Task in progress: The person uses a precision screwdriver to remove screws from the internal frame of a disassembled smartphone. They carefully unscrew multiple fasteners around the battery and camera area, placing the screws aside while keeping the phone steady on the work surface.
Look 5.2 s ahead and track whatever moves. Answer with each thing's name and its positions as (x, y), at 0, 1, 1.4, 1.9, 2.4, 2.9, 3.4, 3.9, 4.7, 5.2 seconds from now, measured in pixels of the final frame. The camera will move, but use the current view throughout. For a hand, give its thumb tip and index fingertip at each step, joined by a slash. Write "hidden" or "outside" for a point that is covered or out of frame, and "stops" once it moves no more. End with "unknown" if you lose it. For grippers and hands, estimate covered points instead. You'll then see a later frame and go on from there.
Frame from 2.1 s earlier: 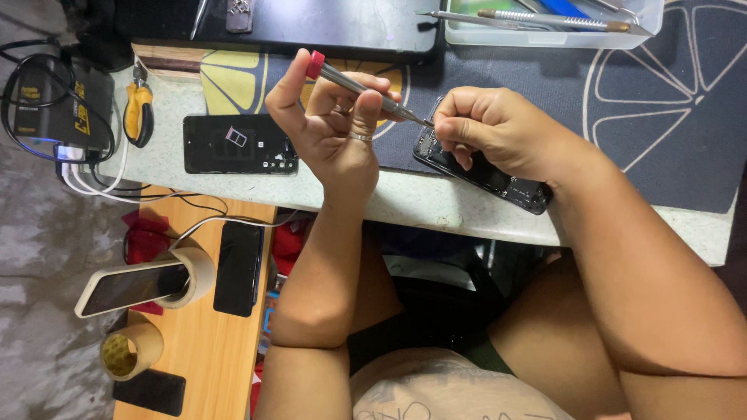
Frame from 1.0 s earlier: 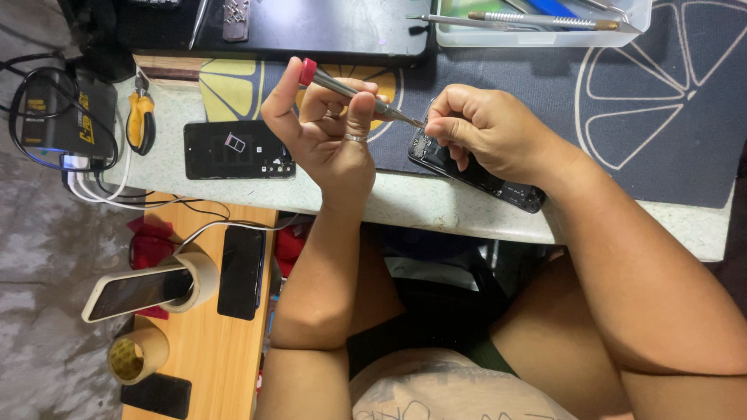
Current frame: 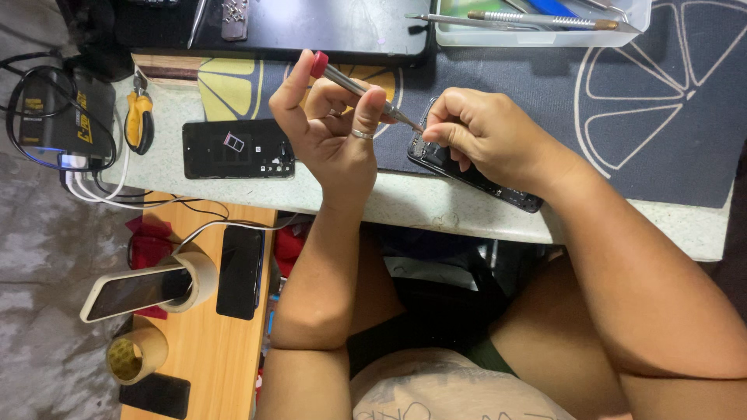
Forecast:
precision screwdriver with red cap: (362, 92) (365, 94) (372, 99) (370, 96) (371, 102) (371, 111) (373, 110) (365, 102) (365, 90) (364, 88)
left hand: (378, 94)/(315, 64) (381, 96)/(315, 62) (389, 102)/(333, 74) (388, 92)/(344, 66) (388, 101)/(339, 75) (384, 121)/(315, 116) (387, 119)/(321, 116) (374, 107)/(309, 94) (369, 94)/(314, 69) (367, 90)/(315, 63)
right hand: (427, 132)/(433, 136) (437, 135)/(436, 134) (470, 119)/(468, 117) (454, 153)/(456, 130) (453, 143)/(470, 138) (457, 82)/(450, 98) (451, 83)/(445, 101) (444, 93)/(443, 116) (443, 104)/(437, 121) (442, 107)/(440, 124)

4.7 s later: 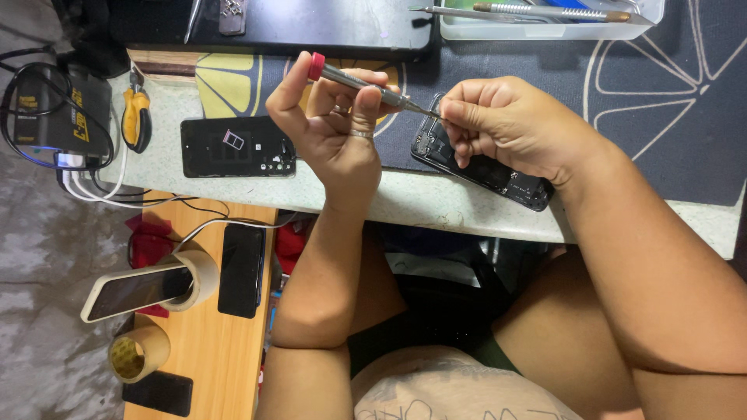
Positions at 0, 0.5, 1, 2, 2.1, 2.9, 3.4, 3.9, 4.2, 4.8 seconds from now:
precision screwdriver with red cap: (369, 90) (367, 88) (367, 86) (400, 114) (404, 118) (405, 114) (376, 101) (377, 97) (374, 99) (369, 94)
left hand: (373, 94)/(316, 69) (371, 91)/(317, 62) (372, 85)/(316, 57) (409, 126)/(350, 113) (413, 129)/(358, 118) (408, 124)/(350, 110) (387, 110)/(324, 97) (385, 102)/(335, 91) (385, 103)/(334, 90) (368, 100)/(308, 80)
right hand: (449, 103)/(442, 121) (448, 107)/(445, 124) (445, 108)/(442, 125) (511, 36)/(427, 80) (513, 34)/(428, 79) (516, 32)/(427, 68) (558, 8)/(474, 38) (488, 155)/(484, 135) (474, 158)/(470, 141) (454, 110)/(451, 110)

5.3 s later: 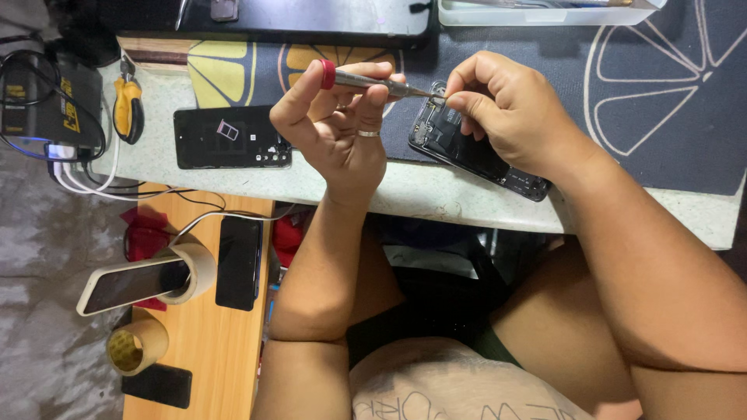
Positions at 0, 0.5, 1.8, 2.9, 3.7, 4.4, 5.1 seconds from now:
precision screwdriver with red cap: (377, 85) (381, 79) (394, 114) (392, 124) (397, 120) (398, 112) (393, 119)
left hand: (381, 92)/(323, 71) (398, 88)/(330, 61) (412, 118)/(386, 93) (409, 124)/(378, 109) (427, 125)/(396, 105) (410, 116)/(394, 97) (399, 127)/(387, 106)
right hand: (453, 99)/(452, 101) (452, 101)/(451, 101) (441, 156)/(422, 141) (440, 152)/(419, 136) (461, 169)/(418, 141) (461, 188)/(417, 150) (475, 184)/(428, 142)

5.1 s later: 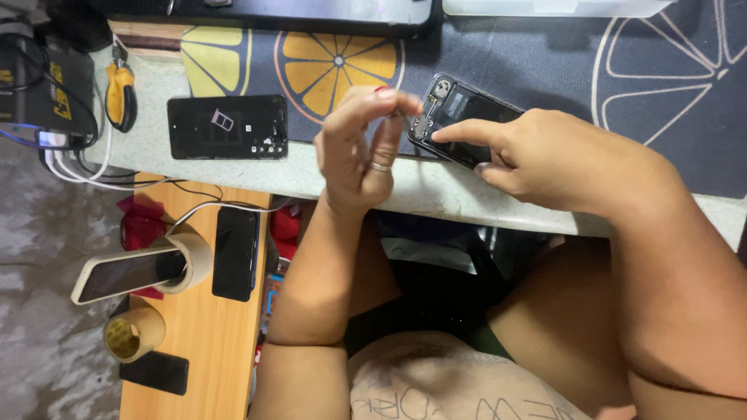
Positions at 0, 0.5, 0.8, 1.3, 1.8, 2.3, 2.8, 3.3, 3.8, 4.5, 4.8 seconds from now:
precision screwdriver with red cap: (396, 110) (399, 105) (405, 100) (404, 105) (368, 26) (367, 19) (372, 19) (370, 19) (359, 21) (391, 39) (400, 44)
left hand: (402, 118)/(390, 96) (417, 109)/(388, 82) (415, 105)/(396, 84) (410, 109)/(394, 88) (363, 9)/outside (384, 9)/outside (391, 16)/outside (384, 10)/outside (358, 19)/outside (393, 52)/(321, 23) (407, 59)/(337, 37)
right hand: (480, 178)/(431, 132) (479, 176)/(432, 132) (480, 176)/(435, 132) (478, 176)/(434, 131) (466, 130)/(454, 115) (450, 90)/(459, 82) (445, 86)/(454, 84) (450, 70)/(462, 72) (489, 43)/(492, 18) (492, 43)/(490, 24) (490, 43)/(494, 24)

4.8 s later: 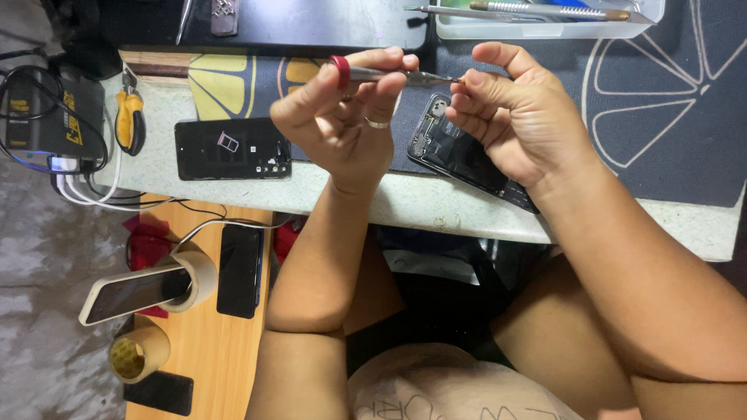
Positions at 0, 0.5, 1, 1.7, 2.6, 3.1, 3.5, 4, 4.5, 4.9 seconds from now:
precision screwdriver with red cap: (389, 76) (396, 62) (376, 64) (385, 119) (403, 117) (409, 115) (418, 120) stops
left hand: (396, 88)/(332, 72) (413, 74)/(341, 51) (396, 74)/(318, 53) (401, 124)/(359, 108) (415, 121)/(391, 103) (433, 133)/(397, 102) (436, 124)/(412, 99) (439, 127)/(420, 105) (427, 111)/(412, 94) (429, 115)/(419, 100)
right hand: (475, 70)/(478, 53) (484, 63)/(482, 51) (492, 55)/(485, 44) (479, 175)/(446, 147) (479, 171)/(446, 147) (479, 168)/(452, 150) (480, 173)/(454, 154) (474, 168)/(446, 145) (475, 174)/(450, 145) (481, 177)/(451, 145)

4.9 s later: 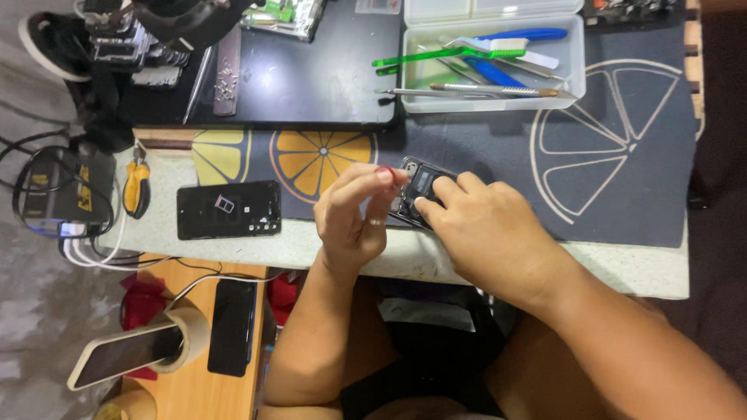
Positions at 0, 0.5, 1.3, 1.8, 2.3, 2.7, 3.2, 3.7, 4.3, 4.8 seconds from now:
precision screwdriver with red cap: (391, 186) (397, 186) (394, 185) (391, 182) (360, 172) (331, 162) (334, 163) (332, 164) (320, 171) (334, 176)
left hand: (397, 182)/(385, 172) (411, 195)/(388, 182) (405, 183)/(387, 173) (402, 181)/(387, 172) (379, 178)/(341, 170) (346, 165)/(296, 155) (349, 165)/(299, 154) (347, 165)/(293, 155) (331, 176)/(273, 170) (342, 182)/(285, 179)
right hand: (450, 231)/(422, 203) (448, 229)/(421, 204) (447, 228)/(430, 211) (446, 228)/(419, 205) (431, 185)/(418, 167) (411, 168)/(413, 162) (407, 168)/(417, 164) (416, 153)/(430, 154) (420, 147)/(432, 131) (418, 156)/(426, 141)

